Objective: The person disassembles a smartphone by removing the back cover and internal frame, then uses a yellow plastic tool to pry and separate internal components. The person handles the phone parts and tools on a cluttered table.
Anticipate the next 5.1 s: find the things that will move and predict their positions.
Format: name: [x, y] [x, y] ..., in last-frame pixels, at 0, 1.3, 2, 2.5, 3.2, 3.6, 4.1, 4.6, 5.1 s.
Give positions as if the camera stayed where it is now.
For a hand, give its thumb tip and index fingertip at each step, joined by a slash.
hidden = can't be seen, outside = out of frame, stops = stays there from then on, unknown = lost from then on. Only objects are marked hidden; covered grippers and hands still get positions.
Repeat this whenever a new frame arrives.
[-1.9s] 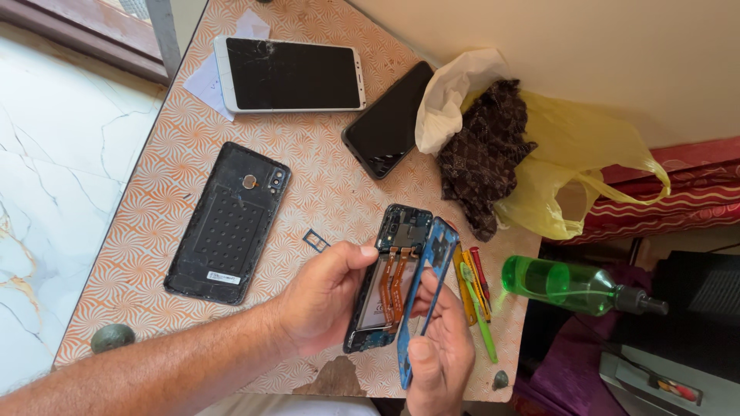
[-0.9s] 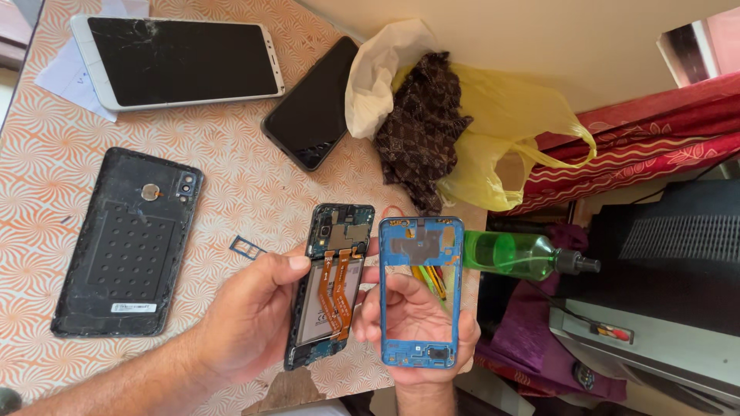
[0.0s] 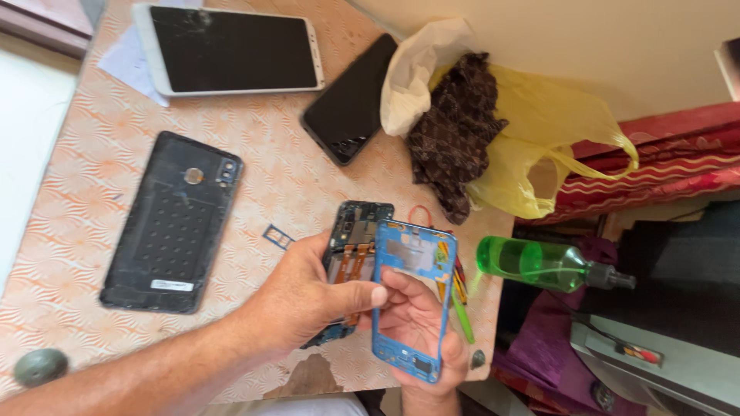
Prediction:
opened smartphone body with orange flex cables: [349, 268] [345, 279] [346, 282] [348, 283] [348, 282] [352, 282] [350, 280] stops
blue phone midframe: [414, 300] [427, 304] [446, 314] [450, 316] [448, 314] [449, 317] [442, 313] [437, 310] [432, 307]
left hand: [381, 294]/[382, 262] [325, 254]/[347, 265] [317, 244]/[385, 250] [317, 244]/[389, 242] [319, 244]/[388, 243] [323, 243]/[386, 255] [318, 244]/[369, 254] stops
right hand: [458, 342]/[387, 275] [482, 339]/[395, 285] [505, 349]/[415, 297] [508, 350]/[418, 296] [506, 348]/[417, 296] [507, 351]/[416, 298] [503, 348]/[414, 298] [498, 345]/[410, 294] [491, 342]/[404, 293]

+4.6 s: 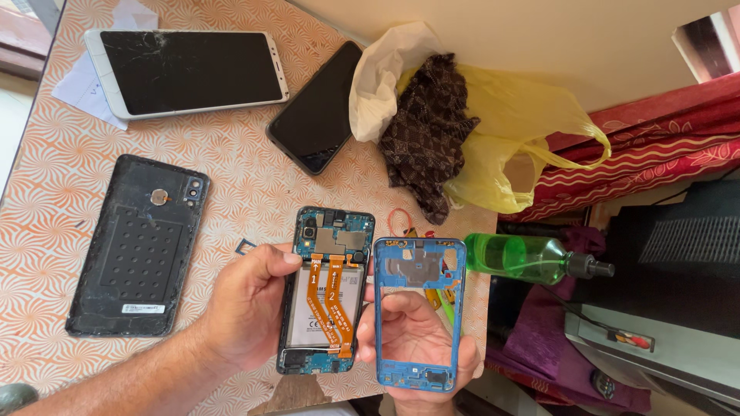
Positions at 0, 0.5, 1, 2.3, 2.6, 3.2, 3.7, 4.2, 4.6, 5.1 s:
opened smartphone body with orange flex cables: [326, 290] [324, 290] [321, 286] [311, 275] [309, 267] [307, 270] [300, 263] [286, 252] [248, 231] [141, 196]
blue phone midframe: [419, 314] [414, 312] [414, 307] [349, 312] [349, 309] [356, 301] [358, 294] [364, 296] [443, 293] [354, 294]
left hand: [291, 255]/[342, 264] [292, 254]/[343, 265] [291, 252]/[357, 258] [280, 248]/[345, 235] [278, 241]/[343, 231] [275, 239]/[340, 231] [268, 235]/[329, 222] [252, 225]/[320, 201] [191, 211]/[277, 162] [7, 206]/[139, 114]
right hand: [482, 345]/[391, 300] [474, 343]/[386, 300] [473, 336]/[386, 297] [376, 319]/[377, 301] [368, 318]/[377, 295] [374, 309]/[384, 289] [379, 304]/[393, 278] [390, 313]/[408, 281] [470, 308]/[491, 283] [382, 290]/[390, 271]

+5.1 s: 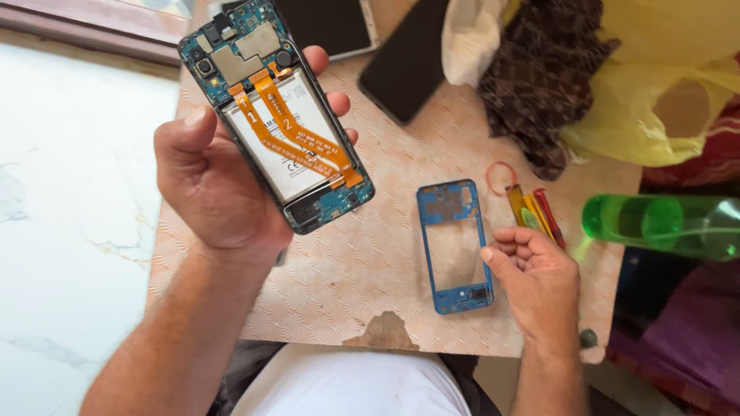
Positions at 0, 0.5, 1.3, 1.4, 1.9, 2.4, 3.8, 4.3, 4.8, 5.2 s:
opened smartphone body with orange flex cables: [277, 118] [233, 107] [146, 93] [133, 92] [150, 114] [131, 100] [374, 197] [475, 200] [462, 199] [422, 148]
blue phone midframe: [454, 246] [445, 234] [445, 234] [445, 234] [449, 245] [443, 232] [365, 179] [365, 179] [365, 179] [360, 249]
small SIM card tray: hidden [342, 199] [450, 193] [438, 185] [452, 199] [442, 186] hidden [349, 141] stops
left hand: [199, 112]/[278, 51] [151, 114]/[216, 52] [58, 104]/[123, 37] [40, 102]/[110, 32] [58, 123]/[114, 48] [40, 115]/[106, 51] [346, 155]/[394, 132] [443, 166]/[504, 190] [433, 167]/[486, 184] [371, 116]/[448, 117]
right hand: [486, 251]/[496, 233] [340, 218]/[343, 192] [453, 198]/[452, 185] [441, 190]/[440, 177] [432, 226]/[477, 185] [469, 209]/[474, 192] [414, 194]/[426, 191] [469, 283]/[509, 219] [454, 285]/[501, 239] [372, 316]/[384, 268]

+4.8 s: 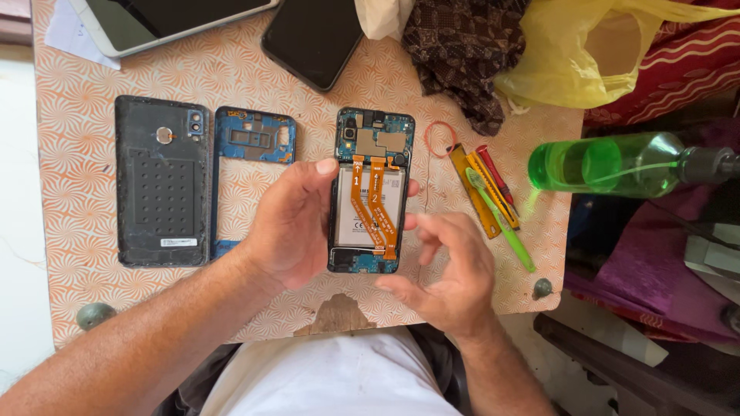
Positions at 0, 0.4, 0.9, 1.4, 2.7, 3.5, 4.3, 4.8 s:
opened smartphone body with orange flex cables: [371, 191] [295, 148] [125, 73] [239, 120] [378, 206] [359, 189] stops
blue phone midframe: [252, 185] [260, 264] [230, 259] [238, 185] stops
yellow plastic utility knife: [493, 191] [493, 191] [493, 191] [493, 191] [493, 191] [501, 188] [510, 186] [575, 244]
black phone back cover: [163, 181] [163, 181] [183, 257] [146, 161] stops
left hand: [329, 161]/[400, 169] [209, 121]/[329, 103] outside/[154, 4] [187, 114]/[273, 49] [359, 212]/[386, 184] [367, 195]/[373, 179] [364, 193]/[373, 172] [361, 190]/[372, 167]
right hand: [380, 280]/[422, 227] [294, 328]/[293, 279] [228, 315]/[197, 230] [294, 320]/[298, 291] [385, 220]/[384, 191] [520, 204]/[521, 191] [509, 207]/[514, 175] [538, 253]/[535, 248]

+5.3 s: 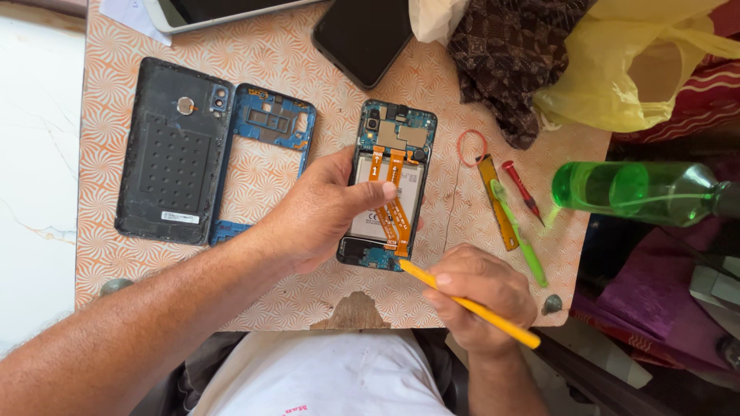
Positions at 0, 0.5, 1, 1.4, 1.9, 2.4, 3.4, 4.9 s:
opened smartphone body with orange flex cables: [386, 186] [390, 191] [396, 201] [395, 198] [394, 196] [394, 196] [391, 198] [395, 189]
yellow plastic utility knife: [469, 304] [470, 295] [423, 341] [413, 333] [416, 330] [467, 335] [397, 332] [497, 279]
left hand: [393, 189]/[403, 170] [371, 186]/[406, 166] [369, 178]/[428, 162] [369, 178]/[425, 165] [371, 178]/[423, 165] [369, 176]/[424, 159] [363, 177]/[422, 169] [363, 173]/[423, 153]
right hand: [426, 293]/[445, 280] [433, 287]/[453, 269] [396, 320]/[408, 315] [391, 313]/[395, 315] [393, 314]/[395, 312] [448, 318]/[467, 308] [367, 315]/[376, 309] [481, 278]/[487, 259]

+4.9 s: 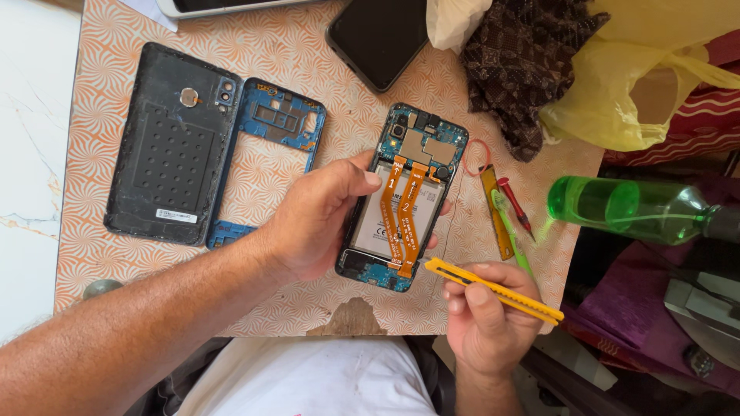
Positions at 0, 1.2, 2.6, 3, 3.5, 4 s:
opened smartphone body with orange flex cables: [402, 198] [397, 194] [404, 179] [411, 170] [413, 170] [418, 174]
yellow plastic utility knife: [494, 291] [515, 287] [465, 280] [483, 276] [485, 285] [488, 290]
left hand: [373, 180]/[430, 163] [370, 179]/[425, 160] [378, 209]/[416, 159] [398, 243]/[424, 175] [410, 255]/[416, 162] [409, 263]/[418, 163]
right hand: [478, 289]/[484, 270] [537, 287]/[506, 276] [419, 270]/[440, 242] [435, 262]/[454, 232] [437, 268]/[456, 238] [434, 282]/[464, 242]

